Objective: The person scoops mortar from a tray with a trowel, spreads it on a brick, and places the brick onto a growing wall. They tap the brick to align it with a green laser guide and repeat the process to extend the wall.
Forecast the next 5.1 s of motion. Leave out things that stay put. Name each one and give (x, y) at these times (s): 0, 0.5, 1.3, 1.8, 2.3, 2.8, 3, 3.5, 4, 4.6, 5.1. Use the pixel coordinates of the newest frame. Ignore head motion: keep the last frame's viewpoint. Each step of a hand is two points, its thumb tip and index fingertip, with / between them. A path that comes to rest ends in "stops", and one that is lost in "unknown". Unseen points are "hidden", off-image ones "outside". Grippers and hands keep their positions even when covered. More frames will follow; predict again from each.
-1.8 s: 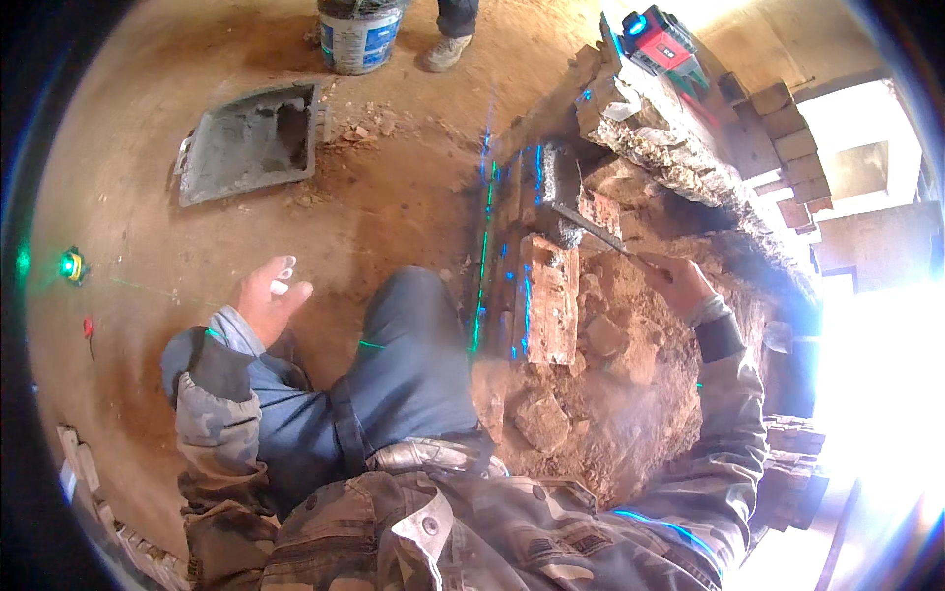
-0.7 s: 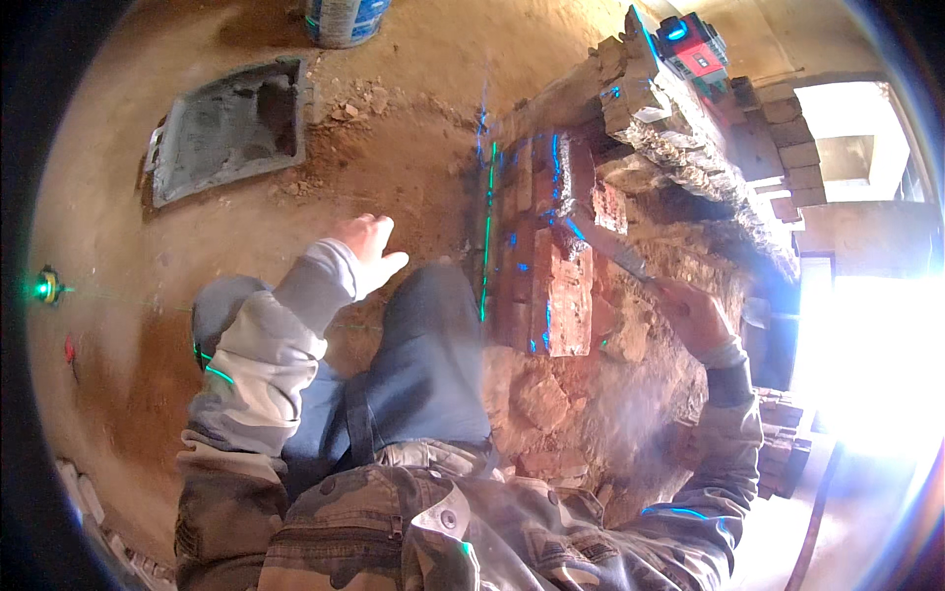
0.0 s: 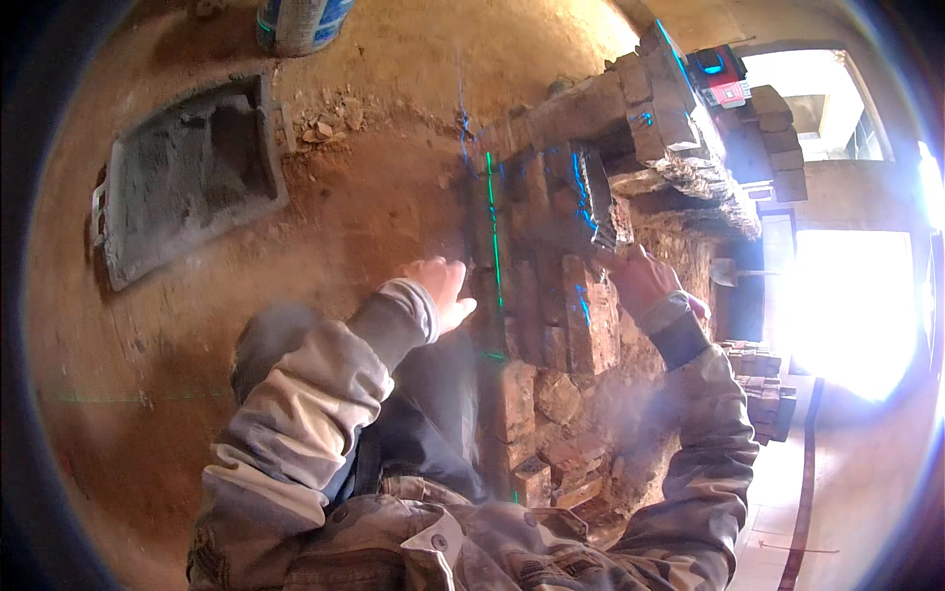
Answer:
long-bladed brick trowel with wooden handle: (583, 247) (591, 172) (417, 147) (288, 158) (246, 182) (209, 204) (197, 213) (295, 205) (619, 318) (641, 230) (650, 237)
left hand: (471, 304)/(449, 278) (457, 318)/(436, 286) (507, 365)/(490, 344) (315, 313)/(297, 299) (347, 335)/(333, 300) (323, 345)/(314, 303) (302, 353)/(293, 310) (315, 267)/(319, 262) (355, 299)/(347, 302) (314, 407)/(295, 404) (324, 402)/(303, 395)
right hand: (627, 274)/(601, 256) (615, 211)/(614, 199) (466, 184)/(477, 178) (313, 167)/(319, 160) (284, 171)/(290, 161) (218, 192)/(240, 180) (207, 191)/(233, 190) (332, 218)/(350, 235) (625, 341)/(615, 370) (645, 268)/(646, 252) (680, 271)/(672, 249)

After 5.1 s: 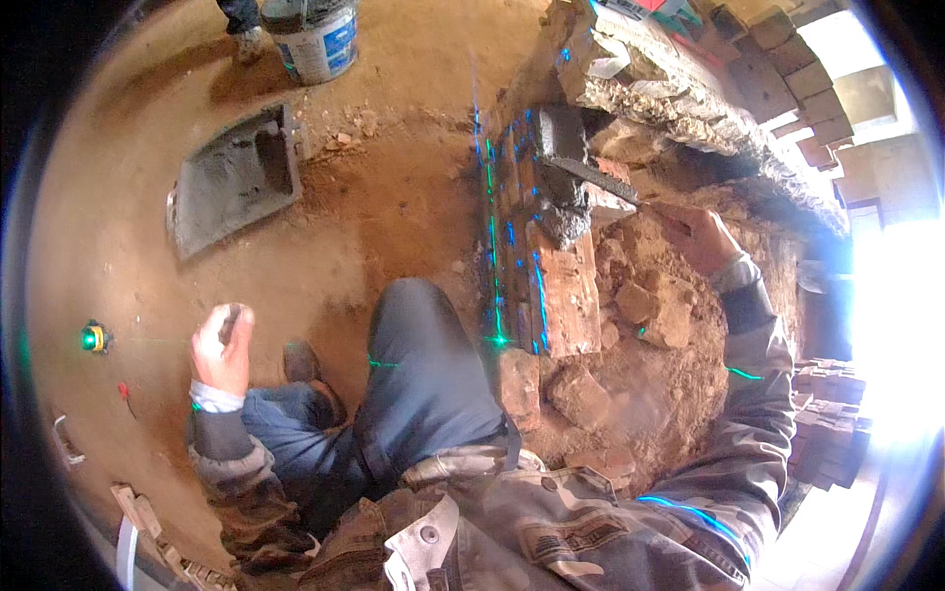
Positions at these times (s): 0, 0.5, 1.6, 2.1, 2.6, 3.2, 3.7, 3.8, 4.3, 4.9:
long-bladed brick trowel with wooden handle: (620, 191) (627, 245) (593, 332) (548, 247) (537, 151) (555, 88) (647, 213) (627, 248) (700, 410) (635, 522)
left hand: (243, 312)/(241, 310) (265, 283)/(257, 280) (422, 193)/(422, 196) (456, 187)/(452, 187) (450, 184)/(446, 182) (453, 189)/(444, 185) (453, 189)/(457, 199) (454, 189)/(457, 204) (446, 233)/(451, 232) (486, 390)/(499, 390)
right hand: (669, 230)/(655, 204) (673, 290)/(662, 266) (649, 381)/(624, 354) (586, 285)/(561, 262) (565, 179)/(567, 168) (573, 117)/(584, 117) (628, 251)/(632, 252) (627, 276)/(631, 286) (654, 430)/(651, 426) (608, 523)/(603, 539)

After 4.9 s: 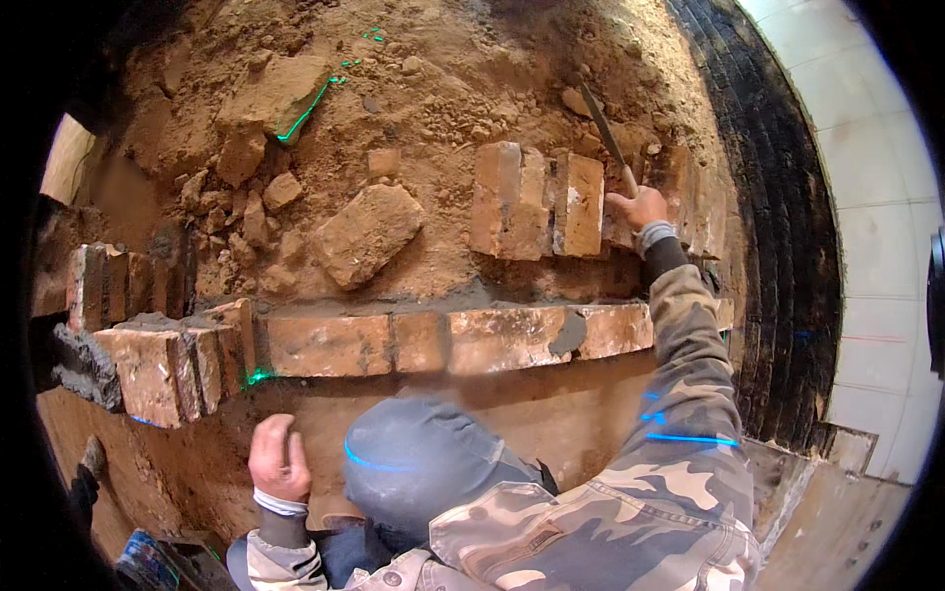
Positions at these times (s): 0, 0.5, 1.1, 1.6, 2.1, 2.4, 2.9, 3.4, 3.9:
long-bladed brick trowel with wooden handle: (616, 151) (606, 139) (597, 128) (471, 112) hidden hidden (296, 160) (318, 170) (308, 193)
reddish clay brick: (669, 189) (626, 192) (589, 196) (373, 90) hidden hidden (65, 361) (66, 360) (57, 366)
left hand: (288, 440)/(287, 423) (317, 452)/(305, 439) (330, 421)/(317, 407) (239, 296)/(164, 224) unknown
right hand: (603, 195)/(630, 204) (576, 183)/(590, 169) (586, 168)/(611, 160) (416, 30)/(386, 56) unknown

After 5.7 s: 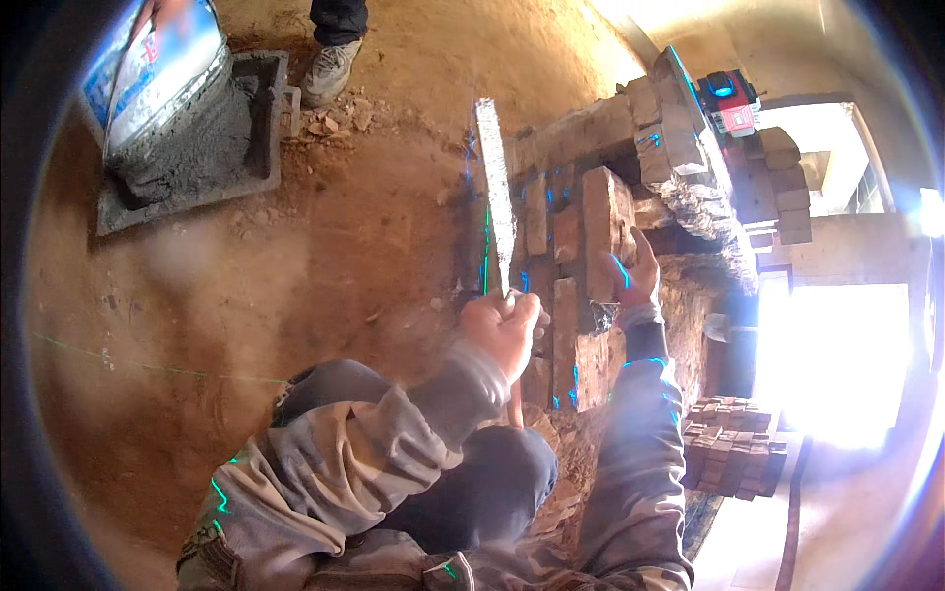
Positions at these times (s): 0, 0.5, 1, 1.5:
long-bladed brick trowel with wooden handle: (503, 239) (507, 249) (508, 252) (517, 268)
left hand: (533, 297)/(539, 314) (542, 305)/(545, 321) (542, 308)/(547, 324) (548, 314)/(554, 331)

